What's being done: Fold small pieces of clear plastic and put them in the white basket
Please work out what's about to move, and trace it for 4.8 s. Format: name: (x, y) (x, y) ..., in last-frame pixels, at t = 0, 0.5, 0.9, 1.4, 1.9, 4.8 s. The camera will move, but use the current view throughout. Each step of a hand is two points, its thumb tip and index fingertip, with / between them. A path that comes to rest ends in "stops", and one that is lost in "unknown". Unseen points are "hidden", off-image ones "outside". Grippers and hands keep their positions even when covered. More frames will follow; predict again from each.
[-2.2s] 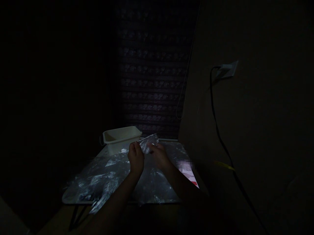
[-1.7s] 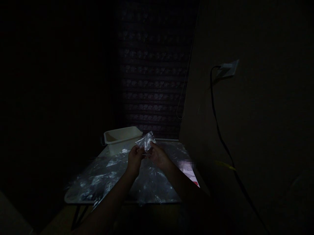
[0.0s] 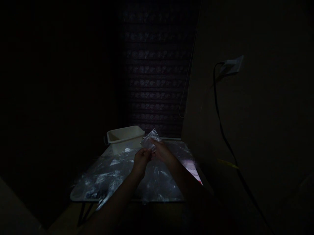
small folded clear plastic: (151, 140) (151, 140) (151, 140) (152, 140) (150, 141) (126, 144)
left hand: (152, 150)/(151, 153) (147, 147)/(147, 150) (148, 148)/(148, 150) (148, 148)/(148, 150) (146, 147)/(146, 150) (115, 152)/(112, 148)
right hand: (151, 139)/(150, 141) (153, 140)/(151, 140) (151, 143)/(150, 142) (152, 140)/(151, 137) (154, 139)/(152, 138) (128, 141)/(127, 141)

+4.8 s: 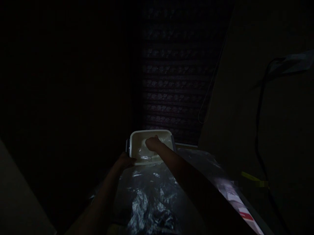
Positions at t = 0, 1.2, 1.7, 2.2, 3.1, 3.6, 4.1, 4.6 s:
small folded clear plastic: (146, 149) (145, 156) hidden hidden hidden hidden hidden hidden
white plastic basket: (152, 147) (150, 146) (153, 144) (171, 147) (186, 152) stops
clear plastic sheet: hidden hidden hidden (172, 188) (183, 187) (187, 182) stops
left hand: (136, 159)/(132, 153) (136, 159)/(135, 155) (137, 143)/(135, 145) (144, 138)/(143, 136) (170, 152)/(171, 152) (175, 136)/(174, 137) (173, 139)/(171, 139) (166, 142)/(164, 142)
right hand: (148, 146)/(147, 146) (142, 152)/(140, 153) (166, 138)/(163, 138) (182, 160)/(176, 154) (187, 148)/(183, 146) (185, 155)/(184, 136) (190, 147)/(187, 148) (195, 147)/(194, 160)

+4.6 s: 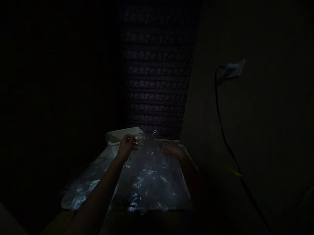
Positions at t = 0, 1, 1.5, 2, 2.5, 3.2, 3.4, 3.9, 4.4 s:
clear plastic sheet: (150, 170) (149, 168) (151, 163) (150, 163) (150, 164) (150, 166) (150, 167) (148, 171) (150, 171)
left hand: (136, 137)/(134, 138) (134, 136)/(133, 128) (143, 132)/(142, 135) (137, 128)/(137, 131) (137, 129)/(140, 130) (137, 129)/(138, 129) (137, 129)/(139, 130) (139, 133)/(140, 134) (140, 134)/(141, 134)
right hand: (162, 140)/(162, 150) (159, 138)/(156, 137) (164, 130)/(161, 135) (168, 128)/(166, 134) (169, 130)/(165, 133) (168, 128)/(163, 133) (168, 129)/(164, 134) (160, 143)/(160, 145) (162, 137)/(160, 138)

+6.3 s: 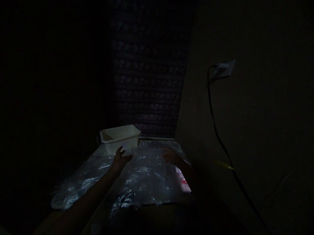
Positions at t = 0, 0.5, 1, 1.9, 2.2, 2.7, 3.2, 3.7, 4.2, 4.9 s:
clear plastic sheet: (144, 176) (145, 178) (146, 176) (138, 176) (133, 179) (125, 181) (126, 179) (133, 176) (139, 173) (144, 172)
right hand: (163, 157)/(159, 151) (163, 158)/(160, 153) (164, 154)/(162, 149) (161, 151)/(159, 149) (147, 164)/(143, 161) (116, 212)/(118, 202) (126, 196)/(129, 192) (148, 175)/(143, 164) (153, 184)/(151, 159) (154, 178)/(153, 154)

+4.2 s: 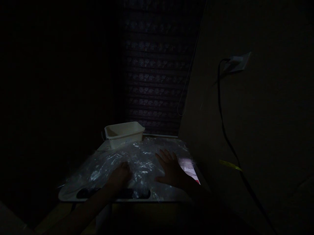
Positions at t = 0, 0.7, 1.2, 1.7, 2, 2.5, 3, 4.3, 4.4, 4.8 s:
clear plastic sheet: (143, 170) (148, 169) (150, 169) (153, 169) (153, 168) (154, 168) (153, 169) (149, 170) stops
left hand: (129, 174)/(130, 173) (144, 193)/(150, 188) unknown

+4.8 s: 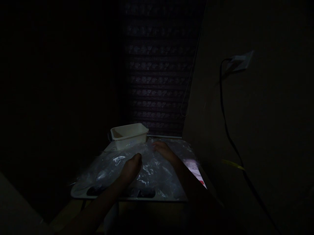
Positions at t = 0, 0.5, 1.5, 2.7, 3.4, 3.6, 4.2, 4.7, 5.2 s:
left hand: (140, 161)/(141, 161) (141, 163)/(142, 163) (143, 157)/(143, 158) (139, 162)/(140, 159) (137, 165)/(137, 158) (135, 160)/(136, 156) (153, 156)/(150, 154) (153, 153)/(156, 149) (148, 152)/(150, 144)
right hand: (155, 147)/(151, 147) (148, 149)/(148, 148) (153, 151)/(150, 146) (152, 149)/(151, 150) (155, 147)/(152, 144) (164, 145)/(160, 145) (167, 158)/(165, 152) (165, 147)/(163, 146) (171, 162)/(166, 151)

